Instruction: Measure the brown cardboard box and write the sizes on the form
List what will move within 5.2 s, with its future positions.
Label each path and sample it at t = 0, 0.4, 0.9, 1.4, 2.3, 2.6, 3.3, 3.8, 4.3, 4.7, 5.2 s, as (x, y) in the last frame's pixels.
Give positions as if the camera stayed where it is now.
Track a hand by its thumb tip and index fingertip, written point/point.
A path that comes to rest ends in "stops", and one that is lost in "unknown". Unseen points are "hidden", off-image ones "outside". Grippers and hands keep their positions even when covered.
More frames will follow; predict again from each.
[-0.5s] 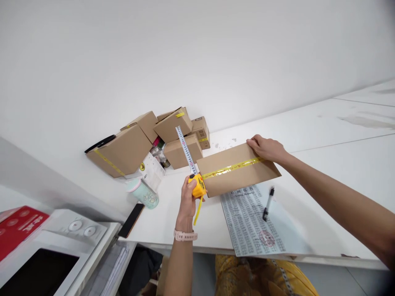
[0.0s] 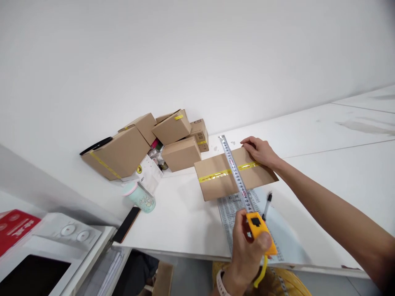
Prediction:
brown cardboard box with yellow tape stripe: (235, 173) (232, 171) (232, 171) (232, 171) (225, 165) (226, 170) stops
yellow tape measure: (260, 231) (271, 238) (280, 241) (279, 240) (198, 198) (201, 198) (243, 232) (214, 158) (212, 160) stops
black and clear pen: (267, 206) (267, 206) (267, 206) (267, 206) (267, 206) (267, 206) (267, 206) (260, 213) (294, 204) (270, 190) (260, 182)
left hand: (269, 232)/(256, 217) (281, 234)/(267, 225) (291, 238)/(276, 231) (297, 241)/(276, 228) (202, 196)/(196, 190) (207, 197)/(200, 190) (251, 254)/(229, 198) (216, 163)/(214, 150) (251, 210)/(255, 209) stops
right hand: (245, 144)/(241, 145) (246, 147)/(231, 143) (241, 150)/(227, 149) (241, 150)/(228, 149) (254, 163)/(255, 157) (250, 170)/(252, 165) (262, 197)/(253, 199) (263, 200)/(266, 198) (291, 203)/(297, 203) (261, 194)/(261, 200) (254, 193)/(263, 200)

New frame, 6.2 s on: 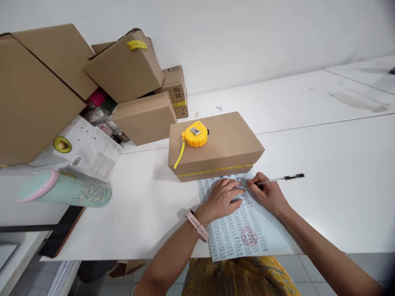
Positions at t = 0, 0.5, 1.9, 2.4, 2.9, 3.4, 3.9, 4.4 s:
black and clear pen: (277, 179) (278, 180) (278, 180) (279, 178) (279, 179) (279, 179) (295, 190) (256, 195)
left hand: (241, 199)/(247, 194) (242, 200)/(246, 193) (241, 200)/(245, 193) (241, 200)/(246, 194) (241, 200)/(246, 194) (241, 200)/(245, 194) (241, 200)/(245, 195) (209, 147)/(195, 127)
right hand: (245, 180)/(254, 188) (247, 179)/(256, 187) (247, 179)/(257, 187) (248, 179)/(258, 187) (247, 178)/(259, 187) (248, 178)/(259, 187) (258, 177)/(261, 181) (268, 183)/(259, 171)

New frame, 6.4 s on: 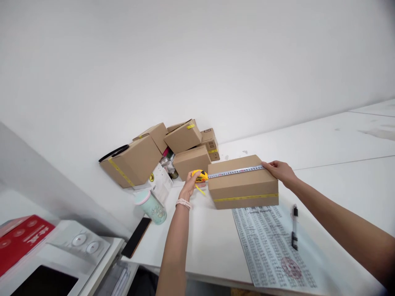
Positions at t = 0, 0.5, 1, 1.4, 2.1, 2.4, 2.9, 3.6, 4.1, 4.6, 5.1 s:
brown cardboard box with yellow tape stripe: (243, 183) (243, 183) (243, 183) (243, 183) (243, 183) (243, 183) (244, 182) (253, 186) (253, 188) stops
yellow tape measure: (199, 176) (203, 181) (257, 220) (255, 215) (259, 215) (257, 214) (215, 208) (215, 207) (296, 275) (310, 289) (318, 291)
left hand: (201, 171)/(199, 172) (207, 183)/(205, 175) (253, 209)/(260, 213) (252, 198)/(258, 206) (254, 198)/(262, 206) (255, 200)/(261, 207) (213, 203)/(210, 198) (221, 203)/(215, 196) (303, 272)/(286, 252) (323, 293)/(299, 266) outside/(305, 269)
right hand: (261, 163)/(266, 168) (265, 157)/(269, 164) (249, 151)/(245, 155) (244, 163)/(237, 156) (241, 163)/(236, 159) (241, 161)/(237, 155) (277, 169)/(268, 164) (264, 154)/(265, 162) (268, 160)/(252, 154) (265, 164)/(246, 163) (266, 164)/(246, 162)

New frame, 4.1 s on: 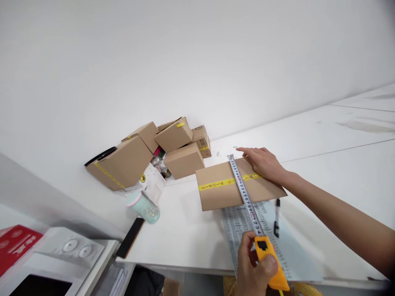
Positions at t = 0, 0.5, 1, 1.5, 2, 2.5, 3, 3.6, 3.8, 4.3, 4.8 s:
brown cardboard box with yellow tape stripe: (239, 183) (239, 185) (239, 186) (239, 191) (235, 187) (231, 185) stops
yellow tape measure: (270, 261) (281, 271) (286, 272) (252, 267) (197, 222) (201, 217) (270, 288) (223, 182) (223, 173) (218, 179) (218, 179)
black and clear pen: (277, 218) (277, 218) (277, 218) (277, 218) (277, 218) (277, 218) (277, 218) (277, 218) (273, 217) (317, 223) (287, 214)
light blue printed paper form: (264, 238) (264, 238) (264, 238) (264, 238) (264, 238) (264, 238) (264, 238) (264, 238) (264, 238) (260, 235) (262, 248)
left hand: (274, 258)/(264, 241) (290, 275)/(275, 252) (296, 280)/(280, 255) (260, 278)/(239, 241) (192, 219)/(189, 210) (204, 215)/(196, 206) outside/(263, 253) (230, 190)/(220, 169) (225, 176)/(221, 162) (277, 261)/(263, 226) (287, 272)/(269, 234)
right hand: (251, 157)/(237, 151) (248, 161)/(232, 160) (249, 160)/(232, 159) (247, 162)/(240, 159) (258, 172)/(256, 161) (261, 179)/(258, 171) (350, 186)/(323, 186) (273, 204)/(277, 206) (268, 205)/(271, 204) (306, 216)/(306, 216) (265, 212)/(274, 219)

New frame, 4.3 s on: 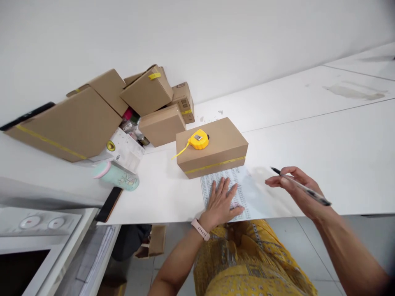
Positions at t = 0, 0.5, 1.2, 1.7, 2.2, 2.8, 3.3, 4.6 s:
black and clear pen: (301, 187) (261, 177) (250, 170) (250, 171) (253, 170) (255, 170) (256, 171) (260, 170)
light blue printed paper form: (235, 194) (235, 204) stops
left hand: (245, 211)/(238, 186) (252, 218)/(241, 192) unknown
right hand: (279, 176)/(278, 176) (243, 175)/(248, 180) (240, 176)/(248, 181) (241, 176)/(248, 181) stops

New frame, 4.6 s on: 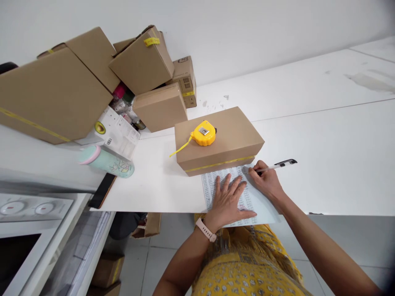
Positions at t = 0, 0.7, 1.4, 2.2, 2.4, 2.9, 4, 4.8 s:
yellow tape measure: (204, 133) (204, 133) (204, 133) (203, 133) (206, 133) (223, 165) (159, 141) (189, 185)
black and clear pen: (273, 166) (274, 166) (273, 167) (249, 183) stops
right hand: (248, 169)/(255, 174) (249, 168)/(256, 174) (249, 168)/(256, 173) (277, 169)/(275, 159) (287, 167)/(283, 158) (265, 155)/(238, 168) (244, 116)/(247, 127) (246, 96)/(248, 110)

